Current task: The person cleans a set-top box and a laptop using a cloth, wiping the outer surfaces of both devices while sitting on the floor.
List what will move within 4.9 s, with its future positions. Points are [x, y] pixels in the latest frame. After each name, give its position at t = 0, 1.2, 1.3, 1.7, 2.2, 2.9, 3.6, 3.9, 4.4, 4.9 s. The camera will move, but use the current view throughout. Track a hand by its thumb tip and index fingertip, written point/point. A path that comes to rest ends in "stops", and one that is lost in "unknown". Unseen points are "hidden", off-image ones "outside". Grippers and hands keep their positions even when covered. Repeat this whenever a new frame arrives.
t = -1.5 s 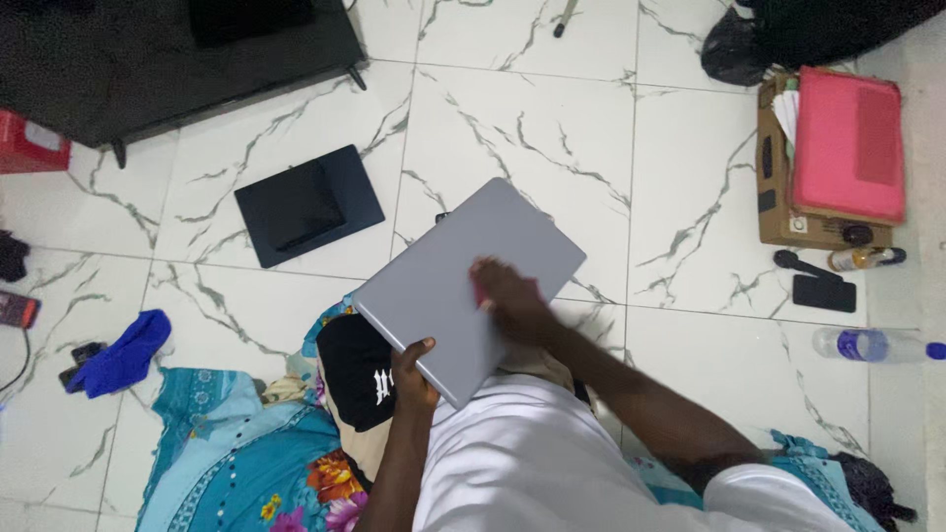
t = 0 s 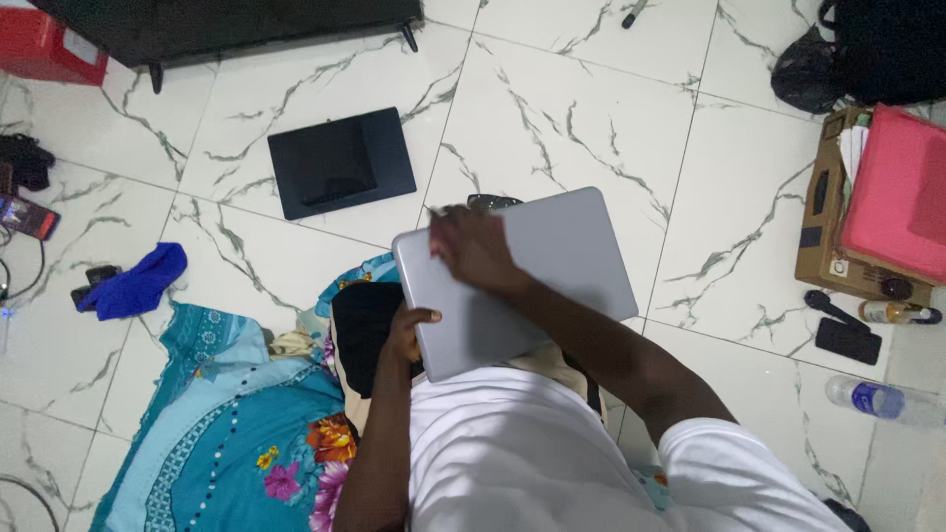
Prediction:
silver laptop: [514, 284] [526, 289] [527, 288] [531, 286] [535, 284] [534, 283] [524, 281] stops
small dark pink cloth: [476, 233] [497, 274] [509, 281] [489, 248] [459, 235] [489, 265] [520, 295] [526, 269] [581, 200] [531, 210]
left hand: [434, 317]/[434, 286] [463, 283]/[435, 274] [462, 283]/[436, 274] [466, 285]/[437, 273] [463, 291]/[429, 263] [469, 287]/[441, 272] [455, 287]/[428, 275] stops
right hand: [429, 250]/[430, 223] [471, 292]/[467, 251] [487, 298]/[485, 255] [470, 262]/[461, 227] [410, 265]/[405, 249] [523, 205]/[528, 218] [495, 312]/[505, 269] [497, 277]/[513, 236] [558, 190]/[590, 172] [477, 199]/[494, 216]

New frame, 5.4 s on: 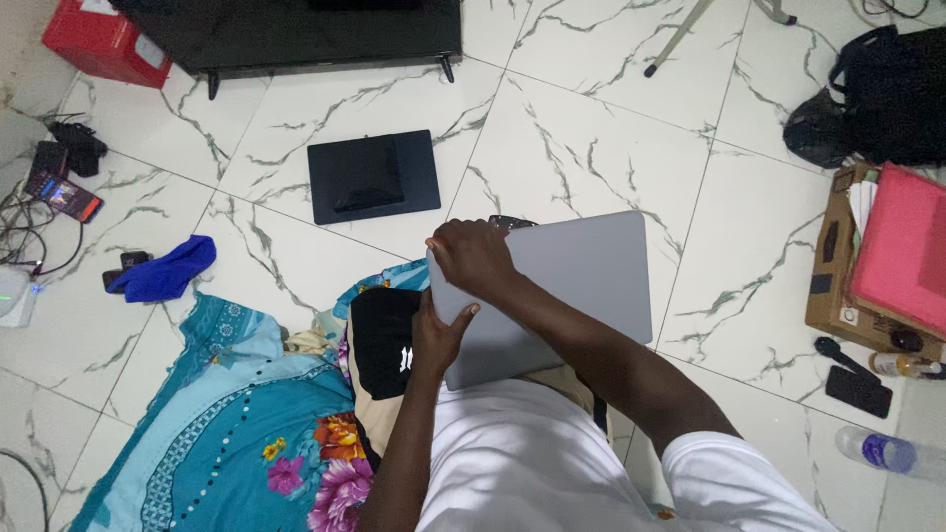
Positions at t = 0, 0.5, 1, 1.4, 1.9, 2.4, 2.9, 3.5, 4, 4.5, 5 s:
silver laptop: [542, 297] [537, 296] [530, 300] [530, 307] [497, 289] [425, 259] [342, 191] [296, 159] [346, 173] [359, 134] [371, 116]
small dark pink cloth: [500, 233] [564, 234] [619, 235] [626, 284] [589, 228] [538, 174] [409, 227] [311, 193] [343, 181] [342, 122] [308, 46]
left hand: [481, 305]/[450, 283] [477, 307]/[451, 293] [476, 307]/[452, 294] [460, 310]/[443, 292] [428, 339]/[434, 317] [382, 336]/[379, 310] [328, 260]/[321, 246] [270, 217]/[264, 211] [309, 213]/[306, 211] [331, 189]/[320, 181] [347, 165]/[334, 149]
right hand: [428, 242]/[440, 245] [535, 213]/[546, 230] [625, 230]/[631, 225] [638, 260]/[622, 285] [584, 199]/[580, 224] [547, 161]/[532, 183] [416, 218]/[414, 219] [314, 194]/[318, 159] [339, 189]/[329, 152] [339, 115]/[308, 86] [293, 35]/outside

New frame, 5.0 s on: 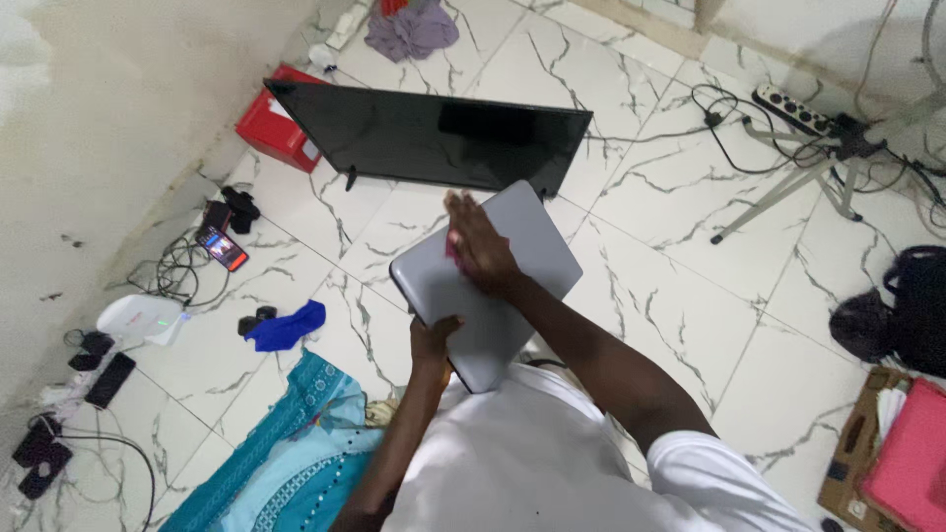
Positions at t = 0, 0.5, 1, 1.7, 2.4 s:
silver laptop: [486, 284] [507, 308] [557, 297] [520, 324] [457, 312]
small dark pink cloth: [458, 250] [508, 274] hidden hidden hidden
left hand: [459, 323]/[450, 302] [495, 321]/[489, 306] [560, 320]/[548, 297] [506, 337]/[538, 322] [460, 316]/[424, 312]
right hand: [450, 241]/[444, 209] [494, 272]/[511, 248] [597, 278]/[569, 271] [556, 331]/[548, 334] [495, 329]/[487, 328]

